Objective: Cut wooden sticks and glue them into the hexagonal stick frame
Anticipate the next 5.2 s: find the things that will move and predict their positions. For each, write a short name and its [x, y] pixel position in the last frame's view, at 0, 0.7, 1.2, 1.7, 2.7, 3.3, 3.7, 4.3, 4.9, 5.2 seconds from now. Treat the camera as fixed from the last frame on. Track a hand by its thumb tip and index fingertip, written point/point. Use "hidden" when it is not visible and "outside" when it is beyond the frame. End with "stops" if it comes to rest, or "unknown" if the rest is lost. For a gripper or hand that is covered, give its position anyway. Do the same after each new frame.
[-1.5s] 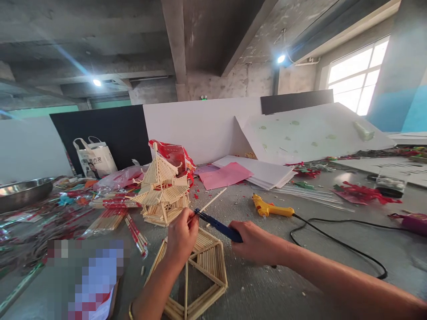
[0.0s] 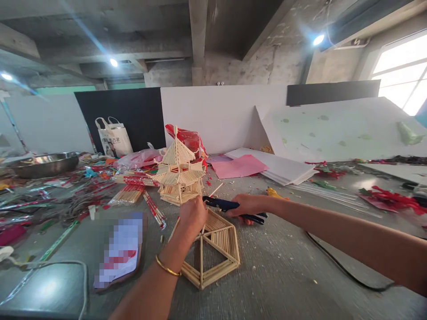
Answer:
blue-handled cutters: [225, 205] [223, 204] [225, 196] [222, 193] [232, 195] stops
wooden stick: [207, 199] [207, 200] [200, 197] [214, 203] [221, 252] hidden hidden hidden hidden hidden
left hand: [201, 204]/[201, 204] [199, 205]/[199, 205] [195, 200]/[196, 201] [213, 206]/[211, 210] [218, 253]/[216, 260] [219, 269]/[222, 277] [220, 269]/[223, 275] [217, 264]/[224, 276] [217, 266]/[222, 280] [217, 264]/[222, 281]
right hand: [227, 216]/[238, 219] [221, 216]/[238, 215] [223, 204]/[242, 209] [223, 200]/[229, 193] [240, 228]/[240, 232] stops

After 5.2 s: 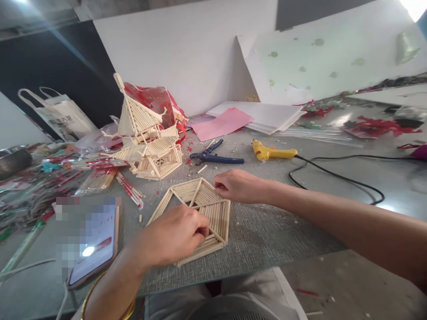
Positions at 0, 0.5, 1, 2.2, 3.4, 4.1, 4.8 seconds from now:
wooden stick: hidden hidden hidden hidden [185, 208] [152, 177] [155, 176]
left hand: [197, 234]/[204, 247] [196, 235]/[203, 245] [198, 234]/[203, 245] [199, 233]/[204, 243] [188, 196]/[187, 198] [151, 175]/[151, 174] [154, 178]/[151, 174]
right hand: [220, 189]/[224, 193] [220, 188]/[223, 192] [218, 189]/[220, 193] [215, 187]/[219, 191] [217, 183]/[219, 185] [224, 173]/[225, 176] [220, 278]/[204, 267]

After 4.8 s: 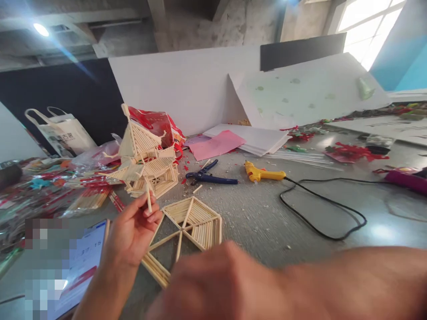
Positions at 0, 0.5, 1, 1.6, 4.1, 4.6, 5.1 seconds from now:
wooden stick: [149, 198] [147, 200] [144, 198] [136, 196] hidden hidden hidden
left hand: [148, 200]/[146, 196] [148, 200]/[147, 196] [145, 198]/[142, 194] [138, 197]/[135, 193] [191, 260]/[196, 264] [187, 263]/[193, 271] [190, 263]/[194, 270]

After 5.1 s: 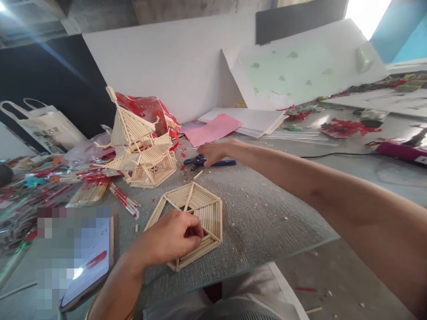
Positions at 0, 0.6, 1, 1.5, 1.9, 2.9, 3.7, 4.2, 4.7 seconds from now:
blue-handled cutters: [202, 162] [202, 162] [202, 162] [202, 162] [202, 162] [202, 162] [202, 154] [213, 147] [212, 167]
wooden stick: hidden [176, 184] [189, 239] hidden hidden hidden [174, 181] [172, 155] [182, 166]
left hand: [196, 239]/[200, 245] [173, 185]/[173, 189] [177, 196]/[178, 198] [186, 244]/[190, 249] [181, 245]/[186, 252] [191, 230]/[190, 236] [175, 180]/[175, 172] [178, 159]/[178, 161] [187, 172]/[182, 175]
right hand: [206, 165]/[198, 155] [183, 197]/[181, 196] [203, 231]/[206, 233] [199, 239]/[205, 239] [208, 222]/[215, 226] [209, 174]/[202, 164] [213, 160]/[214, 151] [227, 168]/[221, 161] [225, 182]/[219, 172]

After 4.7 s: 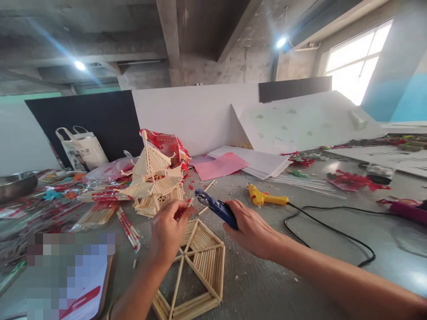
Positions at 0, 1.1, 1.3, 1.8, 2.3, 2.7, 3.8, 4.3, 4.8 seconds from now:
blue-handled cutters: [218, 207] [216, 217] stops
wooden stick: [190, 203] [193, 211] [194, 211] [194, 210] stops
right hand: [229, 224]/[224, 213] [228, 235]/[227, 231] [228, 235]/[226, 230] [227, 235]/[225, 230] [227, 235]/[227, 229] [227, 233]/[225, 225] [229, 235]/[228, 231] [230, 236]/[229, 232] [225, 231]/[228, 230]

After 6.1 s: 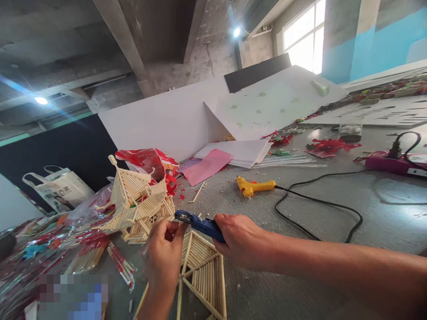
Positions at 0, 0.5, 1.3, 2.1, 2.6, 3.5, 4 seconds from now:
blue-handled cutters: [201, 226] [201, 225] [199, 219] [189, 218] [187, 218] [196, 204] [198, 201]
wooden stick: [180, 222] [180, 222] [179, 219] [171, 220] [170, 221] [170, 222] [193, 302]
left hand: [184, 223]/[176, 233] [184, 222]/[177, 232] [182, 219]/[177, 228] [173, 220]/[169, 227] [173, 222]/[170, 229] [174, 227]/[176, 232] [192, 313]/[191, 310]
right hand: [218, 240]/[219, 236] [217, 239]/[220, 235] [214, 231]/[216, 231] [198, 231]/[212, 235] [195, 229]/[207, 228] [197, 220]/[212, 211] [193, 212]/[202, 200]

